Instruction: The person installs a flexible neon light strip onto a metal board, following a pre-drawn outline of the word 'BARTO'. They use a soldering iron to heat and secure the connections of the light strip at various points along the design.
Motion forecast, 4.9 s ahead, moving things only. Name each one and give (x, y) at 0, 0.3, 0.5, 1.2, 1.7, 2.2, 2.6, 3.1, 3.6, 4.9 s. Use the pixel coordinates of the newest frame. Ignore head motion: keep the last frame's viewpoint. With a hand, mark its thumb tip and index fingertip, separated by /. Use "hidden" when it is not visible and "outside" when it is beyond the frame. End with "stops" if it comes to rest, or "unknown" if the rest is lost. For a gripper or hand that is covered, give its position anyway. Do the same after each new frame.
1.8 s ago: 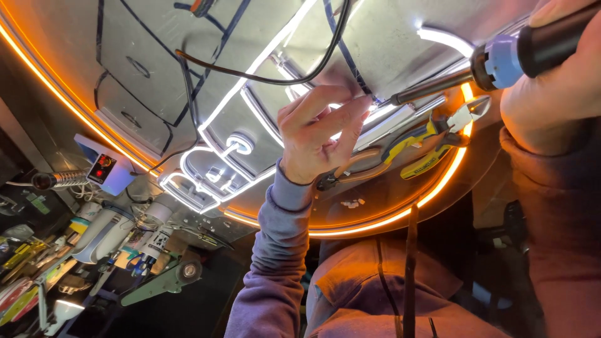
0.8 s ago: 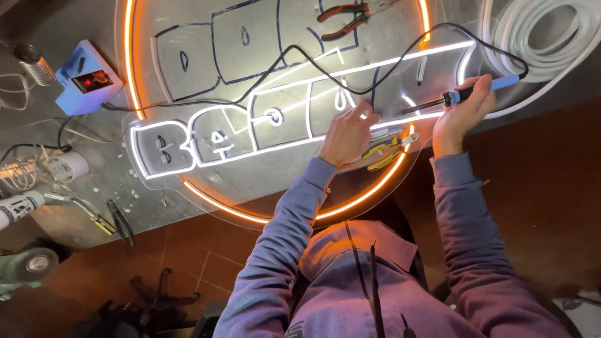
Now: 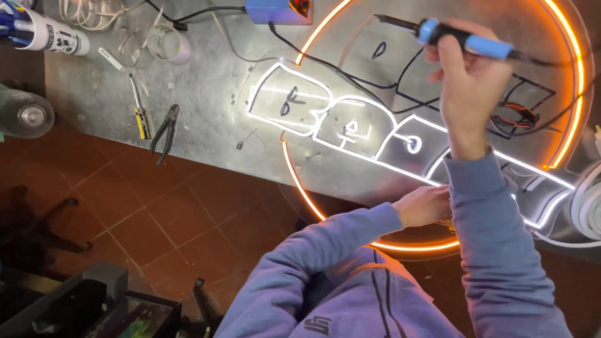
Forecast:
short white neon strip segment: hidden hidden hidden (477, 172) (477, 172) (479, 182) (475, 180) (490, 183) (486, 181) (474, 181)
small white glue bottle with yellow tip: hidden (574, 95) (574, 95) (574, 95) (574, 95) hidden hidden hidden hidden (600, 202)
left hand: (447, 208)/(458, 202) (324, 189)/(318, 188) (291, 182)/(285, 178) (289, 176)/(284, 184) (429, 194)/(427, 193) (523, 189)/(523, 172) (514, 191)/(515, 173) (514, 193)/(522, 181) (511, 194)/(520, 176) (507, 193)/(512, 181)

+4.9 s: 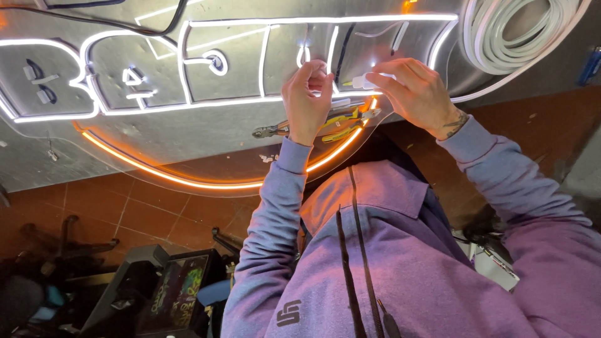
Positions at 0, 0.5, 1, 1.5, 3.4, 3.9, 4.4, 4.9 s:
short white neon strip segment: (331, 58) (330, 58) (330, 58) (330, 58) (340, 57) (342, 53) stops
small white glue bottle with yellow tip: (364, 83) (366, 71) (363, 85) (372, 55) hidden hidden hidden hidden
left hand: (331, 80)/(326, 65) (332, 80)/(327, 65) (332, 80)/(327, 65) (332, 80)/(328, 65) (342, 77)/(338, 65) (343, 78)/(341, 65) (338, 78)/(337, 66) (335, 79)/(333, 65)
right hand: (381, 85)/(369, 75) (385, 73)/(372, 63) (384, 81)/(368, 76) (385, 62)/(380, 48) unknown

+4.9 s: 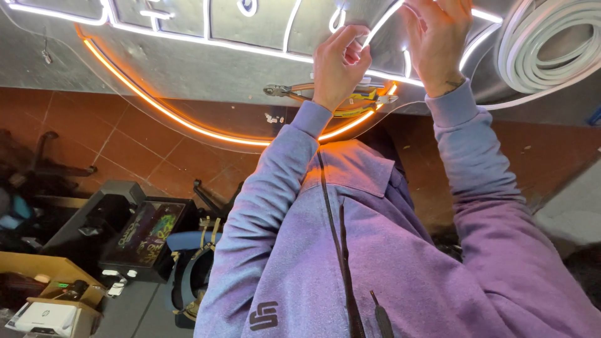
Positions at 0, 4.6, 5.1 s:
short white neon strip segment: (377, 25) (375, 35) (376, 41)
left hand: (367, 51)/(370, 33) (361, 61)/(377, 16) (353, 61)/(388, 17)

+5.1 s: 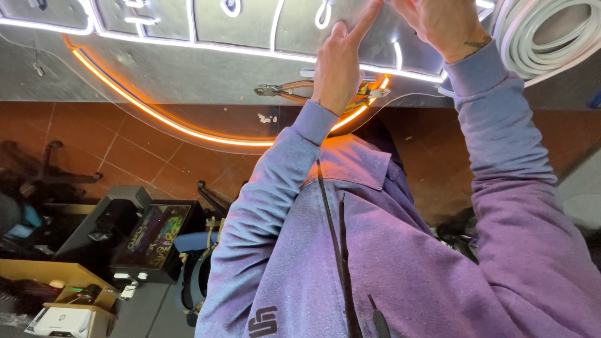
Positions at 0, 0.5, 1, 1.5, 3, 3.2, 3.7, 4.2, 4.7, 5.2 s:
left hand: (345, 50)/(377, 2) (346, 56)/(379, 3) (357, 55)/(380, 9) (355, 57)/(382, 9) (351, 62)/(382, 7) (353, 61)/(380, 6) (361, 60)/(372, 17) (355, 65)/(373, 20) (354, 54)/(373, 22) (355, 55)/(373, 22)

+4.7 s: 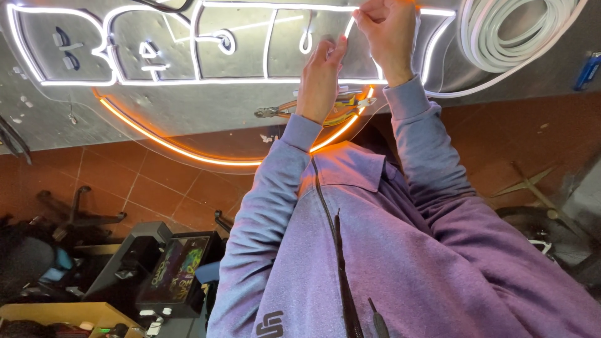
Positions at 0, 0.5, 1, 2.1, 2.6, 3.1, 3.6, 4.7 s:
left hand: (335, 68)/(346, 38) (336, 69)/(346, 38) (335, 70)/(344, 33) (335, 70)/(348, 33) (335, 67)/(353, 26) (335, 64)/(352, 26) (337, 63)/(353, 26) (323, 72)/(352, 29)
right hand: (354, 14)/(359, 8) (354, 13)/(360, 7) (354, 13)/(360, 7) (355, 13)/(361, 7) (356, 15)/(362, 9) (359, 21)/(365, 19) (339, 81)/(347, 71) (343, 82)/(351, 75)

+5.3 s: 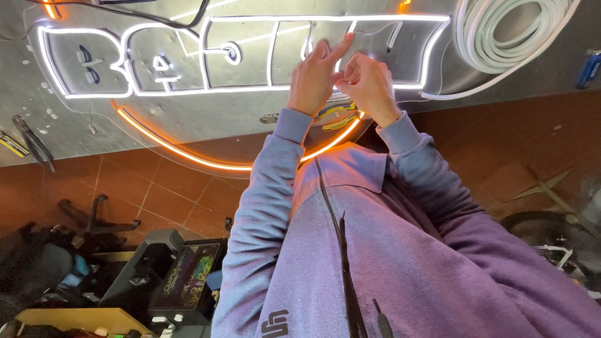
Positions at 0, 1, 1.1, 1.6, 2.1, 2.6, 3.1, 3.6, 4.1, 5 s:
left hand: (336, 74)/(349, 35) (326, 65)/(347, 33) (328, 68)/(347, 33) (333, 75)/(349, 34) (333, 74)/(349, 32) (334, 74)/(349, 32) (334, 72)/(348, 34) (334, 72)/(346, 34) (331, 77)/(333, 65) (331, 78)/(333, 64)
right hand: (341, 86)/(350, 81) (340, 85)/(350, 81) (340, 85)/(350, 81) (339, 85)/(350, 81) (341, 84)/(349, 79) (340, 83)/(348, 78) (350, 24)/(353, 16) (345, 25)/(346, 22) stops

